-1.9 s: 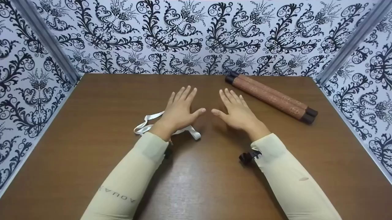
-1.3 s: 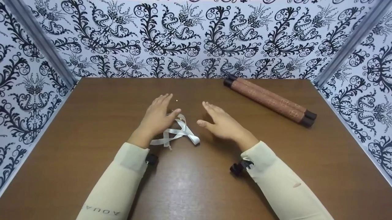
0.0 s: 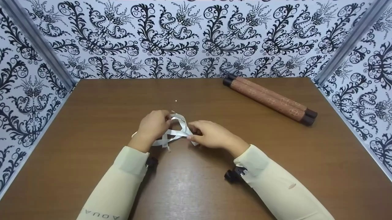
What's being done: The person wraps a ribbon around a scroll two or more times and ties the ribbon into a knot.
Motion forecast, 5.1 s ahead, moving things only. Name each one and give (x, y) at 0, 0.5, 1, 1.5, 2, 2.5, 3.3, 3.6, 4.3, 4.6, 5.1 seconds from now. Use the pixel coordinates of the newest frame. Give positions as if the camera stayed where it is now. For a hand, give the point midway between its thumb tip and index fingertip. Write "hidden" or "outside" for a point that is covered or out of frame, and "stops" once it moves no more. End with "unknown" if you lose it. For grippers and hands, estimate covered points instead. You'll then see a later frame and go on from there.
white ribbon: (177, 133) (182, 134) (190, 136) (189, 139) (203, 124) (204, 129) (199, 133) (199, 135) (200, 135) (197, 135) (194, 134)
left hand: (171, 123) (185, 118) (194, 120) (199, 125) (200, 127) (199, 136) (181, 137) (179, 137) (177, 139) (174, 138) (161, 135)
right hand: (189, 137) (191, 122) (194, 119) (205, 106) (220, 102) (233, 101) (253, 108) (252, 120) (255, 114) (240, 135) (244, 140)

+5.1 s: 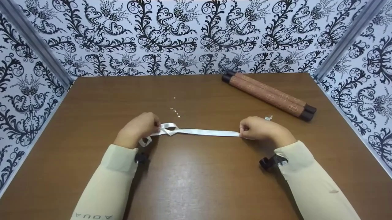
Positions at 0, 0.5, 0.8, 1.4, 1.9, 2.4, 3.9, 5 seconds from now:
white ribbon: (193, 131) (193, 132) (197, 132) (199, 134) stops
left hand: (160, 132) (157, 133) (169, 133) (168, 136) (167, 137) (167, 138) (167, 138) (164, 137)
right hand: (244, 137) (243, 137) (244, 137) (258, 138) (267, 103) (260, 82) (258, 91) (262, 86)

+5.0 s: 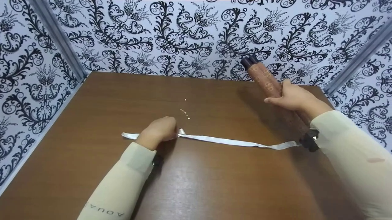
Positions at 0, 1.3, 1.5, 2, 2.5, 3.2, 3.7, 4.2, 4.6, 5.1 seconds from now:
rolled scroll with dark end caps: (279, 97) (236, 132) (233, 134) (229, 136) stops
left hand: (173, 137) (173, 136) (173, 136) (173, 136) (173, 136) (174, 137) (174, 137) (175, 138) (174, 138) (179, 130)
right hand: (275, 95) (233, 121) (229, 123) (225, 120) (223, 119) (227, 116) (241, 123) (249, 146) (249, 146) (247, 141)

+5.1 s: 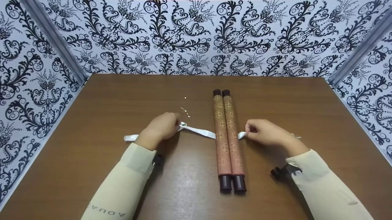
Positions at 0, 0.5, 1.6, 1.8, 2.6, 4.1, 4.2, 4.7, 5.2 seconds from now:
white ribbon: (209, 134) (209, 133) (207, 134) (207, 135) (210, 135) (243, 131) stops
left hand: (179, 128) (177, 123) (168, 104) (171, 110) (178, 118) (181, 114) (181, 114) (189, 117) (201, 116)
right hand: (248, 137) (249, 132) (250, 134) (250, 134) (260, 132) (300, 114) (300, 116) (255, 128) (249, 134)

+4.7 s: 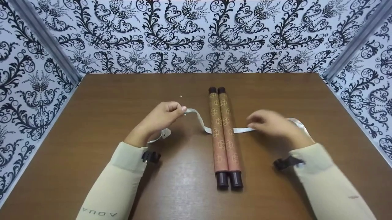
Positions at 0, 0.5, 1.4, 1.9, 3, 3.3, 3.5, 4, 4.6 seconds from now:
white ribbon: (239, 130) (237, 130) (237, 131) (238, 133) (231, 123) (232, 124) (233, 124) (235, 120) (232, 117)
left hand: (185, 115) (196, 114) (190, 97) (196, 89) (239, 110) (240, 111) (240, 112) (240, 116) (237, 112)
right hand: (251, 125) (245, 131) (243, 134) (243, 136) (245, 134) (247, 132) (247, 129) (241, 99) (226, 96)

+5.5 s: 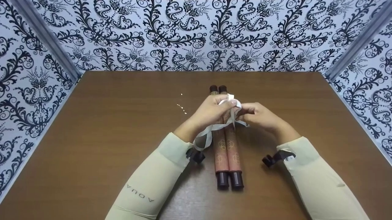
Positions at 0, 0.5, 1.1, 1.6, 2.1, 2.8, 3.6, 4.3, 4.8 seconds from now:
white ribbon: (231, 117) (231, 113) (231, 112) (231, 111) (234, 110) (236, 110) (237, 114) (237, 118) (238, 118)
left hand: (237, 108) (232, 105) (222, 109) (235, 127) (234, 124) stops
right hand: (237, 119) (234, 124) (233, 122) (232, 121) (236, 110) (244, 101) (265, 89) (287, 83) (267, 107)

